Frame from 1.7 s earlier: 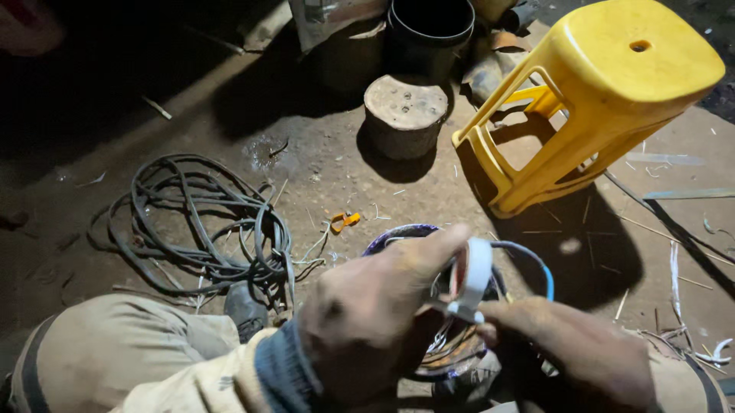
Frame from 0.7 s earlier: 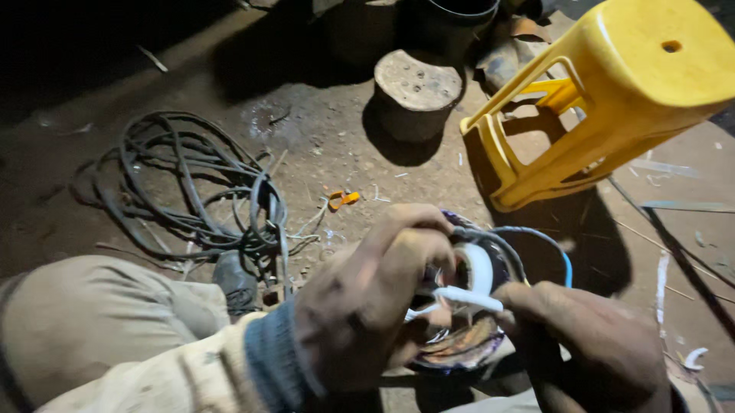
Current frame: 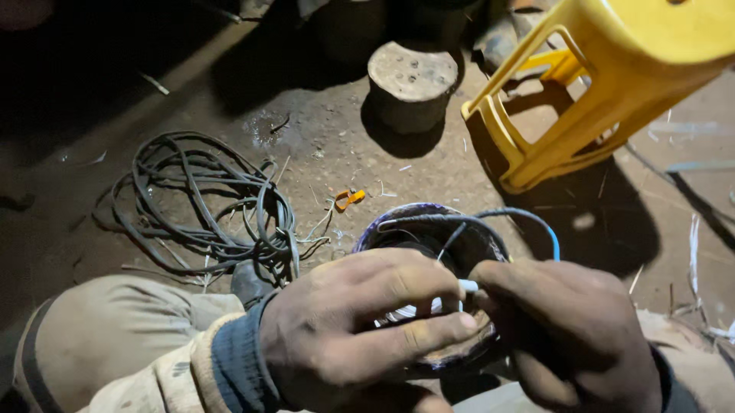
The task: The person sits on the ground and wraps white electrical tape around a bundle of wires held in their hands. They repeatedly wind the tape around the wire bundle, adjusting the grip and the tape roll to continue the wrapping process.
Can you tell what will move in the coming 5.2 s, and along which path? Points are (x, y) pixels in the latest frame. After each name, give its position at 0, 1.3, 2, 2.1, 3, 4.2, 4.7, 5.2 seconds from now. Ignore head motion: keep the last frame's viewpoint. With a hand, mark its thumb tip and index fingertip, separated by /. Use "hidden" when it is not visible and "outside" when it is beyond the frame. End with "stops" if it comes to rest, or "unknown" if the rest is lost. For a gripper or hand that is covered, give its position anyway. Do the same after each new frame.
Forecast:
roll of white electrical tape: (448, 305) (454, 294) (444, 285) (439, 271) (424, 293) (443, 283) (420, 335) (452, 263)
wire bundle with white-taped splice: (469, 287) (432, 302) (446, 274) (436, 278) (452, 285) (434, 302) (456, 280) (430, 294)
left hand: (457, 367)/(497, 324) (431, 323)/(441, 235) (454, 357)/(466, 299) (446, 308)/(440, 252) (410, 323)/(420, 295) (424, 289)/(429, 234) (431, 341)/(450, 291) (426, 271)/(419, 222)
right hand: (522, 348)/(496, 279) (520, 322)/(482, 273) (516, 334)/(499, 296) (517, 341)/(507, 309) (501, 315)/(498, 295) (486, 326)/(460, 273) (500, 304)/(496, 284) (462, 313)/(473, 291)

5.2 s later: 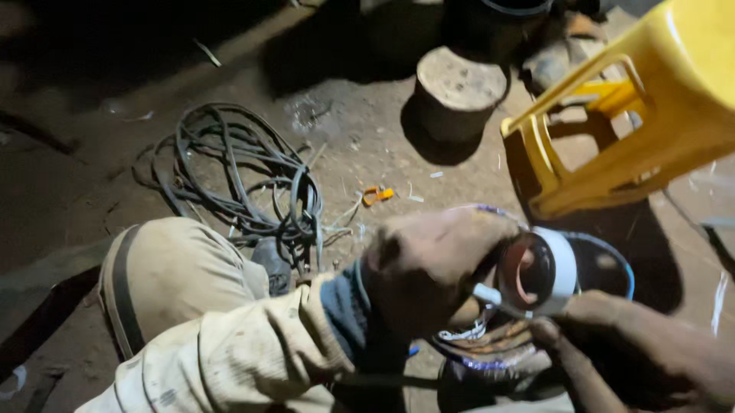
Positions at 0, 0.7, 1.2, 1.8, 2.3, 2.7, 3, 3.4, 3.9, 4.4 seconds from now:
roll of white electrical tape: (536, 272) (521, 272) (529, 258) (513, 269) (527, 262) (526, 240) (523, 302) (529, 258) (516, 265) (515, 297)
wire bundle with white-taped splice: (496, 299) (521, 286) (509, 295) (496, 304) (500, 311) (495, 275) (537, 289) (518, 305) (497, 297) (561, 317)
left hand: (505, 276)/(508, 227) (510, 302)/(517, 246) (569, 326)/(549, 262) (499, 289)/(513, 211) (499, 322)/(522, 234) (536, 298)/(530, 227) (492, 361)/(513, 313) (508, 318)/(506, 248) (516, 315)/(512, 260) (477, 310)/(532, 285)
right hand: (527, 323)/(544, 303) (557, 314)/(552, 286) (558, 324)/(558, 302) (541, 338)/(536, 315) (541, 304)/(540, 315) (548, 283)/(532, 267) (587, 330)/(571, 304) (534, 321)/(569, 310) (527, 304)/(536, 275) (569, 351)/(560, 318)

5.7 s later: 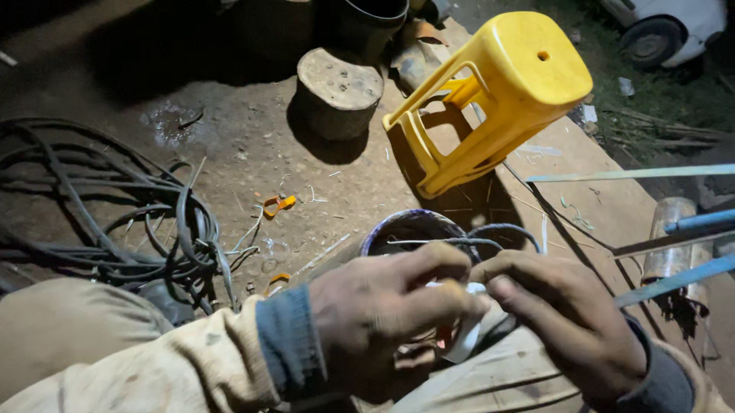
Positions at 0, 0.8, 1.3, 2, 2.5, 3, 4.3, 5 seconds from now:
roll of white electrical tape: (462, 329) (453, 262) (452, 291) (461, 309) (465, 264) (447, 298) hidden (452, 285)
wire bundle with white-taped splice: (474, 288) (455, 286) (469, 291) (473, 285) (451, 293) (465, 279) (452, 265) (442, 306)
left hand: (432, 358)/(478, 301) (462, 307)/(456, 228) (424, 349)/(441, 303) (427, 371)/(459, 322) (472, 316)/(443, 237) (425, 353)/(443, 311) (423, 330)/(462, 304) (467, 332)/(440, 234)
right hand: (495, 299)/(479, 286) (481, 296)/(488, 277) (473, 321)/(483, 299) (488, 297)/(475, 281) (463, 295)/(484, 286) (482, 294)/(470, 274) (494, 299)/(469, 266) (455, 308)/(475, 289)

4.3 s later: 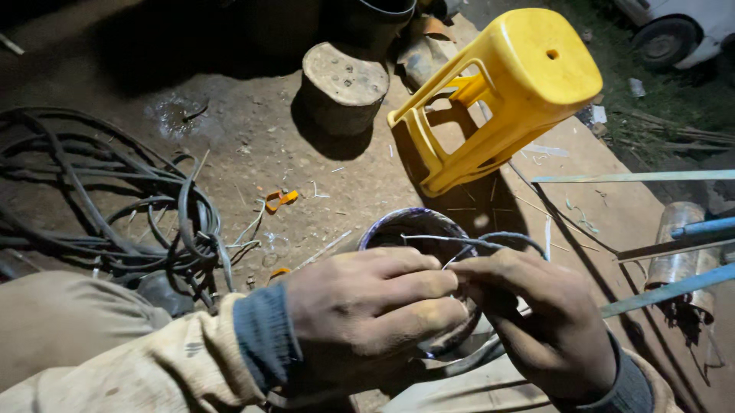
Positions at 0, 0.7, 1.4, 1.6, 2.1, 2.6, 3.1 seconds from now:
roll of white electrical tape: hidden (449, 289) (445, 282) (444, 281) (442, 276) (437, 270) (431, 264)
wire bundle with white-taped splice: (451, 268) (440, 310) (462, 266) (456, 283) (449, 307) (447, 273) (435, 285)
left hand: (419, 334)/(459, 309) (463, 338)/(439, 237) (418, 319)/(449, 284) (415, 315)/(437, 285) (431, 323)/(438, 223) (425, 306)/(436, 266) (441, 301)/(437, 222)
right hand: (494, 305)/(468, 270) (454, 312)/(474, 294) (479, 279)/(469, 258) (464, 310)/(465, 281) (451, 308)/(475, 293) (467, 285)/(460, 265) (467, 299)/(458, 283)

